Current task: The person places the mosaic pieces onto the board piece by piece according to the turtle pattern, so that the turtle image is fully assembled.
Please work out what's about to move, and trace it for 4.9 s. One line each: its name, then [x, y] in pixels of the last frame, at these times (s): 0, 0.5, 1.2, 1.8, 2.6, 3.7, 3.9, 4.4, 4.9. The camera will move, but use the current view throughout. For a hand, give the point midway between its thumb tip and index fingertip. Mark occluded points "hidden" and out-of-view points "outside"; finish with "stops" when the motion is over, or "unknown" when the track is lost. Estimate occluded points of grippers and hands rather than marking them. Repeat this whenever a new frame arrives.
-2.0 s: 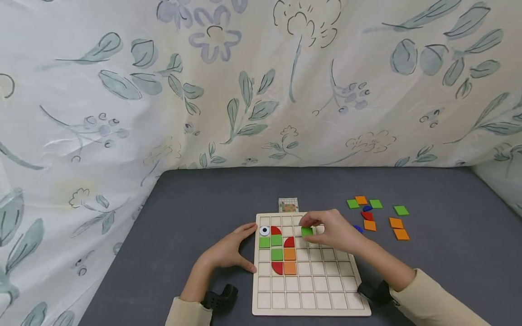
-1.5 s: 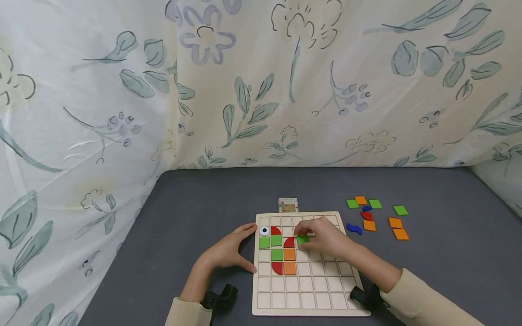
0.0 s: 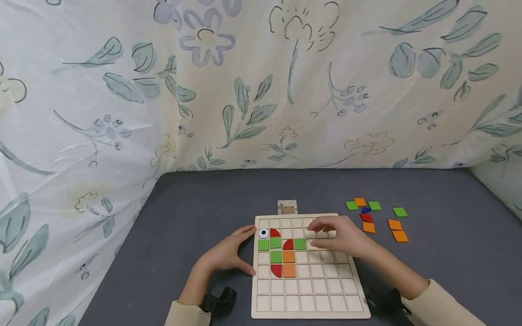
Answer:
orange square tile: [400, 236] [400, 236] [400, 236] [400, 237] [400, 238] [367, 235] [346, 233] [306, 244] [302, 253]
right hand: [312, 239] [356, 233] [400, 239] [401, 244] [399, 240] [367, 238] [346, 236] [306, 248] [301, 258]

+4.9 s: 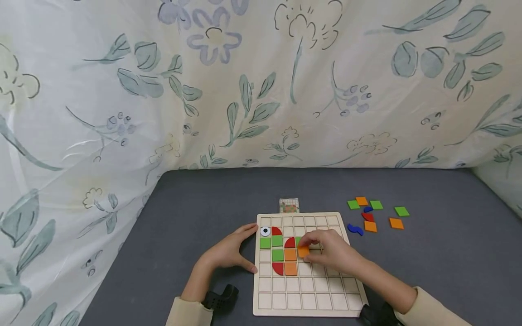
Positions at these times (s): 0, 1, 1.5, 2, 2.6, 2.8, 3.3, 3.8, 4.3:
right hand: [303, 257] [302, 259] [302, 259] [316, 246] [351, 217] [354, 213] stops

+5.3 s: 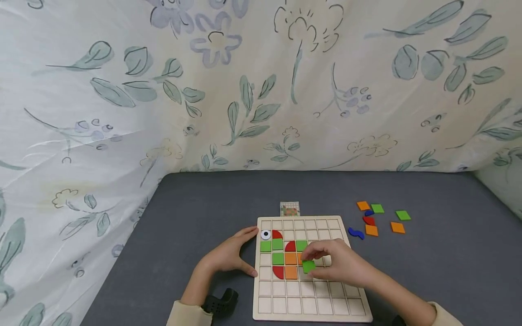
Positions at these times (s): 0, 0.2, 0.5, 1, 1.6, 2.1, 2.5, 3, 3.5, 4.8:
orange square tile: [398, 227] [398, 227] [398, 227] [398, 227] [398, 227] [398, 227] [398, 227] [398, 226] [397, 228] [364, 230]
right hand: [306, 270] [304, 276] [303, 279] [302, 278] [306, 268] [362, 237] [390, 228] [396, 228] [397, 229] [363, 229]

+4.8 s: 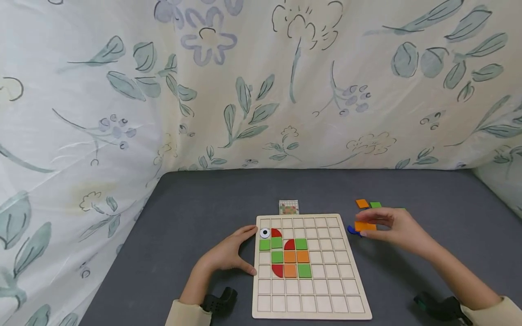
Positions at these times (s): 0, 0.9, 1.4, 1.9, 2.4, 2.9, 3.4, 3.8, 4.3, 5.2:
orange square tile: [361, 226] [312, 235] [313, 241] stops
right hand: [361, 226] [312, 238] [311, 245] [311, 247] [311, 242] [339, 231] [363, 228] [384, 220] [402, 210] [401, 212]

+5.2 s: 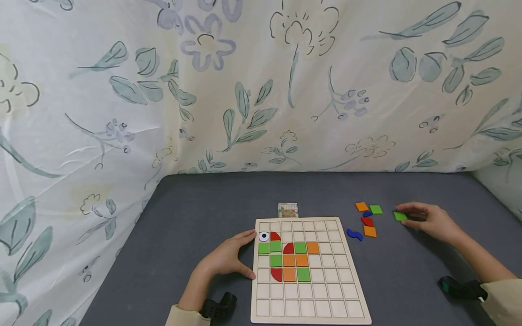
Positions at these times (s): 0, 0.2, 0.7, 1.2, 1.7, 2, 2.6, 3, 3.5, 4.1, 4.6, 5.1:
green square tile: [400, 216] [399, 216] [401, 219] [374, 223] [329, 243] [315, 248] [316, 261] stops
right hand: [401, 216] [401, 215] [402, 218] [375, 224] [330, 244] [316, 251] [314, 264] [314, 264] [314, 261] [344, 239] [366, 231] [366, 230]

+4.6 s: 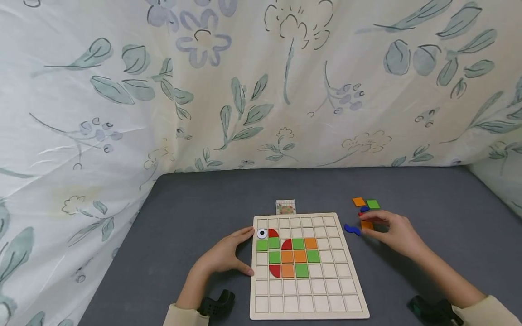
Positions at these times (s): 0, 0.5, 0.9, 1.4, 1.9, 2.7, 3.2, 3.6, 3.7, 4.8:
orange square tile: [367, 225] [367, 225] [367, 225] [367, 228] [368, 229] [341, 241] [320, 258] [316, 271] stops
right hand: [364, 226] [364, 226] [367, 226] [365, 227] [366, 228] [340, 243] [318, 261] [313, 275] stops

